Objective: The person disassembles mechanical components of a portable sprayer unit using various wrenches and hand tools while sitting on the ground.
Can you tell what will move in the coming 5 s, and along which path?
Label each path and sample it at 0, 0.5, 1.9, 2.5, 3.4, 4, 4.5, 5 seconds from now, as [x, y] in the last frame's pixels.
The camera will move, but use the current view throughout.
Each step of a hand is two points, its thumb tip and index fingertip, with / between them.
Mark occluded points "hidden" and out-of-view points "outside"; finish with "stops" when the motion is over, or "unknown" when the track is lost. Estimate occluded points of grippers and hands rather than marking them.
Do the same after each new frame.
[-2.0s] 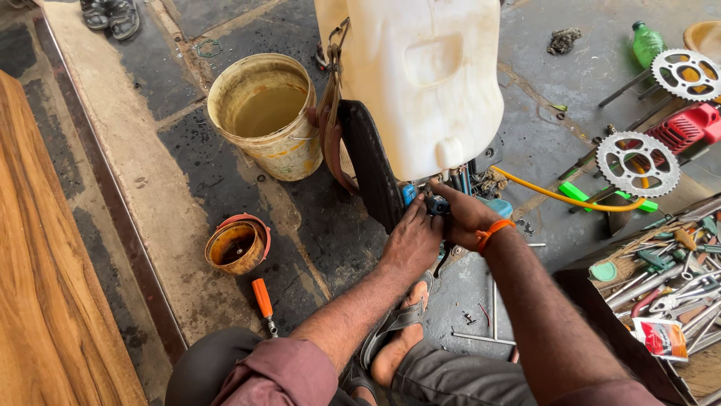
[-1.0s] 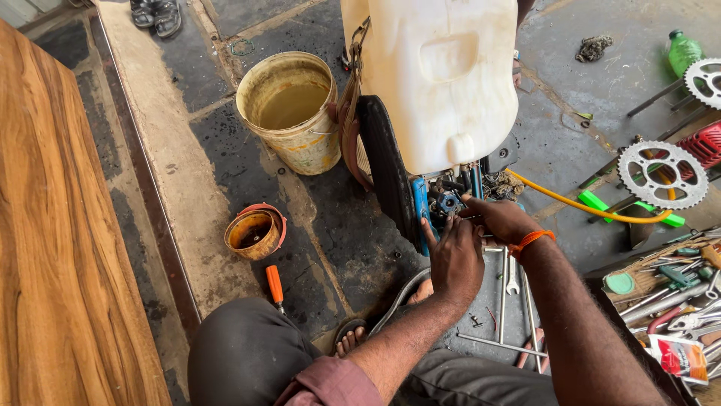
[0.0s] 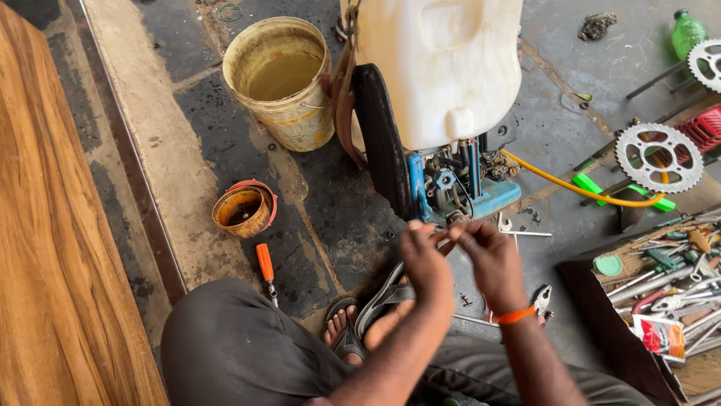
metal valve assembly with short orange hose: [452, 203] [452, 203] [446, 193] [447, 205] [439, 212] [443, 206] [475, 189] [490, 176]
thin rusty metal pin: [439, 235] [318, 248] [317, 279] stops
left hand: [418, 219]/[437, 222] [324, 244]/[328, 259] [496, 227]/[464, 220] [427, 209]/[412, 202] [416, 177]/[382, 165] [415, 176]/[381, 164] [461, 203]/[449, 180] [470, 194]/[465, 179]
right hand: [458, 232]/[454, 229] [469, 190]/[489, 176] [473, 175]/[480, 174] [435, 172]/[432, 194] [446, 184]/[440, 198] [447, 175]/[463, 206] [498, 178]/[487, 187] [510, 150]/[509, 168]

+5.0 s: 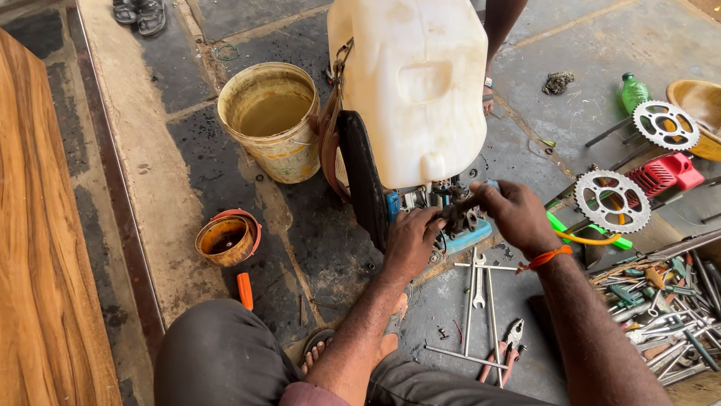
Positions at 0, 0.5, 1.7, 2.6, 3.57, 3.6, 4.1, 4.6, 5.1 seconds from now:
metal valve assembly with short orange hose: [461, 210] [472, 190] [445, 282] [450, 288] [453, 287] [453, 287] [460, 286] stops
T-handle socket wrench: [492, 314] [492, 314] [492, 314] [484, 295] [527, 258] [536, 269] [615, 287] [534, 243] [502, 231]
left hand: [443, 226]/[439, 212] [462, 204]/[454, 200] [436, 243]/[472, 267] [442, 242]/[459, 264] [441, 246]/[455, 260] [442, 246]/[456, 259] [443, 243]/[457, 254] stops
right hand: [477, 187]/[477, 203] [491, 146]/[488, 165] [461, 220]/[456, 236] [468, 340]/[476, 338] [522, 319]/[524, 333] [527, 318]/[527, 335] [700, 264]/[645, 281] [644, 207]/[650, 251] [608, 178]/[576, 201]

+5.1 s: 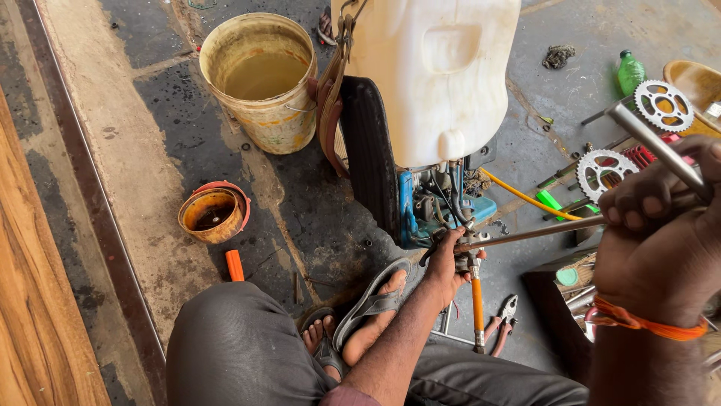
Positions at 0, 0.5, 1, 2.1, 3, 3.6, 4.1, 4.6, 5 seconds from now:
T-handle socket wrench: [586, 223] [586, 210] [581, 228] [606, 167] [613, 232] [601, 219] [613, 216] [626, 179] [589, 239]
left hand: [461, 227]/[470, 236] [460, 226]/[471, 235] [460, 228]/[474, 245] [459, 227]/[476, 245] [457, 227]/[476, 246] [458, 232]/[471, 245] [461, 231]/[472, 251] [459, 229]/[471, 246] [460, 234]/[474, 252]
right hand: [700, 165]/[659, 190] [703, 131]/[696, 140] [660, 175]/[666, 179] [596, 154]/[653, 115] outside/[702, 212] [683, 151]/[689, 160] [651, 174]/[644, 146] [688, 160]/[662, 139] [708, 154]/[660, 155]

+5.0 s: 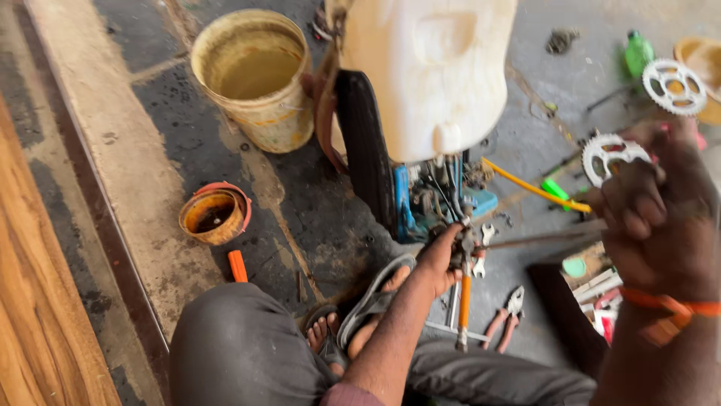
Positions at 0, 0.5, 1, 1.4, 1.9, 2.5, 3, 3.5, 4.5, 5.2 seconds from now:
T-handle socket wrench: [586, 231] [608, 206] [596, 218] [594, 217] [595, 223] [577, 210] [580, 189] [571, 169] [575, 194] [598, 227]
right hand: [707, 139]/[657, 142] [660, 162]/[676, 140] [713, 166]/[699, 205] [720, 142]/[714, 181] outside/[695, 235] [683, 123]/[665, 195] [580, 136]/[530, 121] [611, 137]/[571, 132] [663, 117]/[562, 160] outside/[682, 218]

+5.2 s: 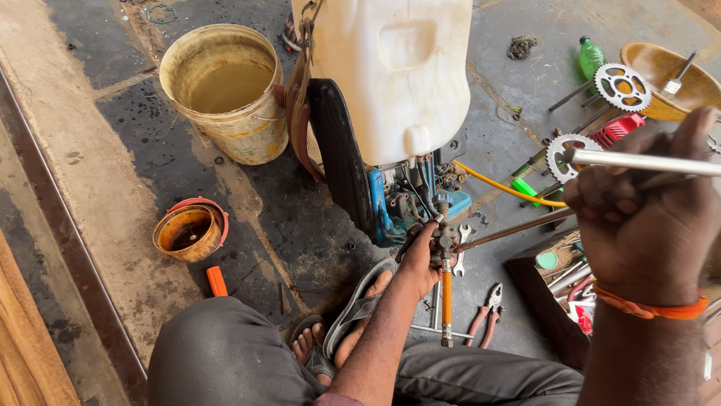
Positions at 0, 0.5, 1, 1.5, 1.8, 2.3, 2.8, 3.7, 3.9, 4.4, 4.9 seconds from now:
metal valve assembly with short orange hose: [446, 265] [448, 265] [450, 263] [449, 265] [449, 265] [445, 260] [441, 264] [441, 238] stops
T-handle socket wrench: [563, 212] [560, 209] [571, 168] [566, 174] [549, 200] [591, 212] [633, 239] [526, 267] [495, 280] [485, 300] [485, 300]
small metal pump housing: [436, 253] [438, 253] [440, 250] [439, 252] [439, 253] [443, 246] [439, 253] [405, 268] [393, 269] [396, 296] [408, 291]
left hand: [432, 221]/[447, 234] [436, 221]/[452, 233] [436, 219]/[452, 232] [438, 221]/[454, 234] [438, 221]/[454, 235] [433, 217]/[461, 245] [432, 226]/[451, 241] [400, 252]/[409, 252] [387, 256]/[393, 256] [394, 272]/[402, 281] [400, 282]/[411, 271]
right hand: [719, 122]/[635, 200] [713, 135]/[627, 192] [671, 166]/[617, 154] [604, 153]/[658, 117] [683, 144]/[605, 178] [688, 134]/[608, 177] [578, 153]/[468, 170] [527, 246]/[522, 241] [486, 270]/[499, 271] [451, 285]/[462, 271] [405, 316]/[423, 284]

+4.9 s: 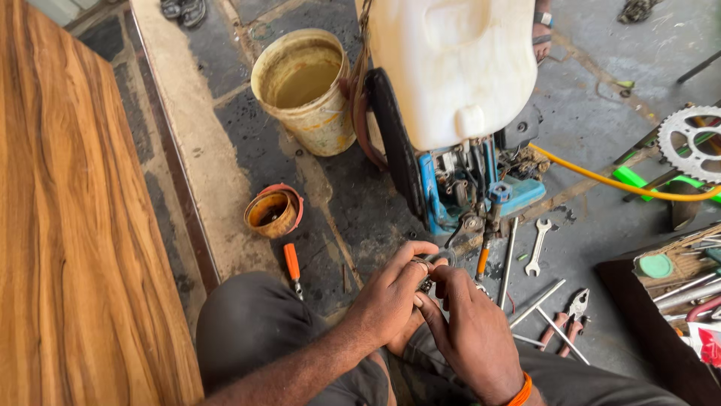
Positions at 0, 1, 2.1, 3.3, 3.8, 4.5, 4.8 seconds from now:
small metal pump housing: [425, 277] [404, 268] [399, 287] [404, 289] [402, 301] [405, 303] [385, 282]
small round metal valve insert: hidden hidden hidden [443, 286] [437, 295] [431, 283] [390, 257]
left hand: [417, 269]/[435, 260] [399, 243]/[403, 241] [394, 263]/[409, 278] [426, 273]/[426, 285] [426, 276]/[429, 291] [419, 263]/[438, 290] [380, 246]/[401, 264]
right hand: [416, 300]/[438, 272] [407, 283]/[417, 272] [389, 304]/[411, 303] [444, 290]/[442, 272] [435, 312]/[439, 291] [442, 285]/[431, 275] [459, 283]/[450, 274]

